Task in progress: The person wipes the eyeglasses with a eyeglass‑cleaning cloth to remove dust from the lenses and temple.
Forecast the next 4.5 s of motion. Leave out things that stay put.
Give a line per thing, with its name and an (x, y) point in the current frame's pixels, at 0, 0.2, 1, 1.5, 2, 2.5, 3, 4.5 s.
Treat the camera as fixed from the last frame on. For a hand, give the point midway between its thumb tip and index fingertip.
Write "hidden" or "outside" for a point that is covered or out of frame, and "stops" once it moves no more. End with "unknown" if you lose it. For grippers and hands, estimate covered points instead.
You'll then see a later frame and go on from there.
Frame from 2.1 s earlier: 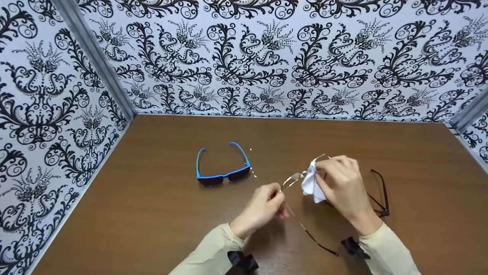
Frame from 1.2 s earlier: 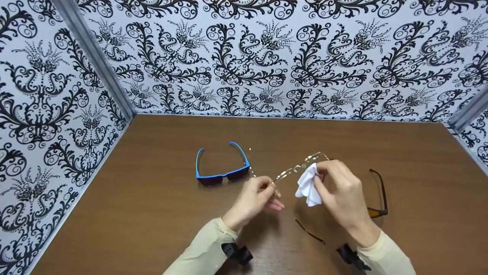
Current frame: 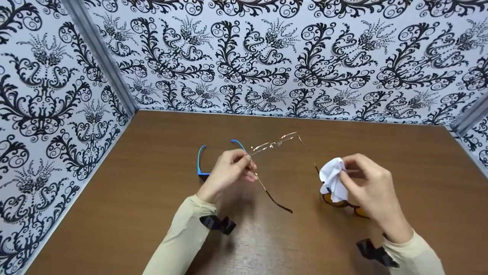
thin metal-frame clear eyeglasses: (275, 143) (275, 141) (292, 151) (300, 166) (293, 150) (281, 139) (276, 139) (294, 162)
white cleaning cloth: (333, 180) (339, 179) (330, 183) (333, 173) (333, 179) (330, 189) (330, 190) (323, 173)
left hand: (254, 164) (254, 160) (266, 169) (273, 182) (270, 168) (262, 161) (258, 160) (268, 180)
right hand: (342, 170) (348, 169) (336, 171) (339, 158) (339, 171) (334, 184) (338, 181) (325, 165)

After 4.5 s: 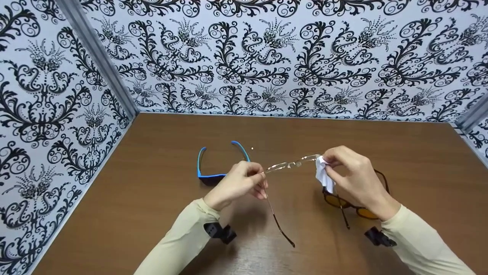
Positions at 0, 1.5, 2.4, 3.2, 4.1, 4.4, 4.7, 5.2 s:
thin metal-frame clear eyeglasses: (294, 163) (281, 153) (289, 161) (301, 168) (303, 166) (299, 160) stops
white cleaning cloth: (324, 174) (330, 209) (296, 223) (279, 208) (284, 205) (294, 219) (303, 230) (311, 241)
left hand: (268, 183) (259, 172) (269, 181) (274, 185) (277, 184) (273, 180) (270, 176) (271, 177)
right hand: (326, 166) (329, 201) (295, 211) (281, 195) (282, 194) (291, 210) (303, 221) (312, 227)

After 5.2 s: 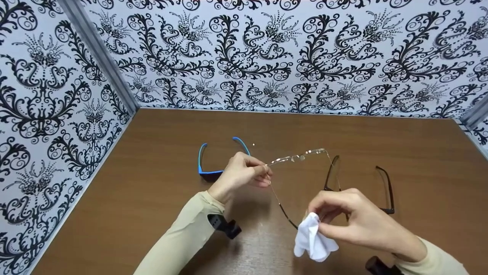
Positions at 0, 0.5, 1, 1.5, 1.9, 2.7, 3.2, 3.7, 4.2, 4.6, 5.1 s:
thin metal-frame clear eyeglasses: (298, 157) (302, 168) (309, 177) (314, 175) (316, 177) (306, 168) (291, 164) (282, 143) (283, 133) (287, 116) (303, 144)
white cleaning cloth: (313, 239) (301, 243) (288, 230) (284, 216) (283, 215) (318, 257) (333, 243) (343, 220) (343, 223) stops
left hand: (272, 173) (280, 184) (283, 191) (284, 189) (285, 189) (278, 184) (265, 176) (256, 157) (261, 145) (269, 122) (281, 146)
right hand: (315, 225) (293, 232) (282, 215) (282, 197) (283, 196) (305, 240) (335, 224) (354, 203) (352, 207) (349, 207) (348, 208)

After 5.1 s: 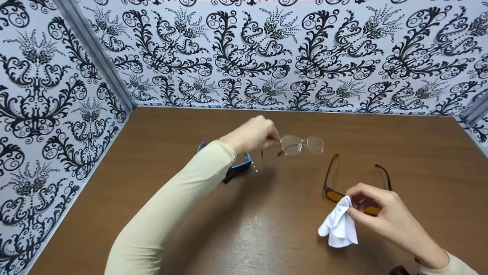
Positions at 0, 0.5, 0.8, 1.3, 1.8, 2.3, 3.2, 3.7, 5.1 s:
thin metal-frame clear eyeglasses: (303, 143) (297, 171) (294, 186) (292, 189) (296, 190) hidden hidden (298, 190) (298, 190)
white cleaning cloth: (339, 224) (338, 228) (337, 229) (337, 206) (341, 183) (367, 163) (383, 157) (395, 155) (324, 155)
dark-framed sunglasses with amber lenses: (357, 201) (357, 201) (357, 201) (357, 201) (357, 201) (357, 201) (370, 191) (362, 148) (361, 164)
right hand: (347, 207) (345, 210) (344, 211) (344, 192) (349, 172) (374, 150) (389, 141) (395, 136) (323, 154)

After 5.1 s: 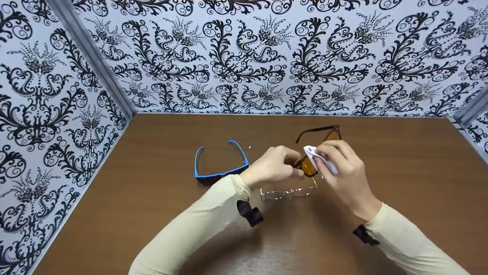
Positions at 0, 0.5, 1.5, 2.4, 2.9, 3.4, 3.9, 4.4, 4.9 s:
white cleaning cloth: (318, 157) (321, 164) (321, 170) (316, 169) (320, 166) (326, 167) (327, 167) (332, 179) (336, 165)
dark-framed sunglasses with amber lenses: (314, 157) (320, 146) (319, 144) (325, 149) (322, 148) (321, 148) (320, 149) (314, 148) (323, 158)
left hand: (305, 176) (301, 172) (301, 168) (305, 174) (308, 175) (309, 178) (308, 179) (300, 178) (308, 188)
right hand: (317, 156) (319, 158) (320, 162) (318, 164) (319, 162) (324, 159) (325, 158) (332, 164) (338, 148)

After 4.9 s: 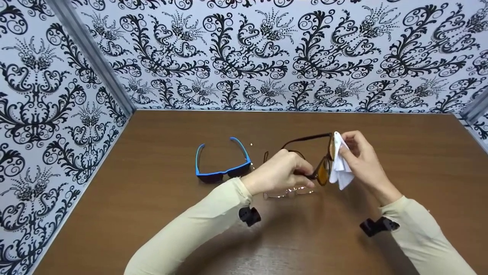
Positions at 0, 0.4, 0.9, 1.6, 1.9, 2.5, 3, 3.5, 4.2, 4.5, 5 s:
white cleaning cloth: (340, 163) (342, 162) (338, 161) (329, 171) (342, 159) (333, 156) (336, 157) (337, 161) (329, 164) (340, 173) (336, 178)
dark-framed sunglasses with amber lenses: (327, 157) (325, 160) (320, 163) (317, 159) (319, 162) (320, 167) (317, 173) (316, 177) (315, 173) stops
left hand: (312, 187) (307, 189) (306, 193) (299, 189) (297, 194) (297, 196) (294, 199) (291, 202) (291, 199) (287, 201) (287, 203)
right hand: (342, 146) (342, 147) (338, 148) (332, 159) (341, 148) (337, 155) (337, 158) (336, 160) (334, 163) (338, 163) (336, 170)

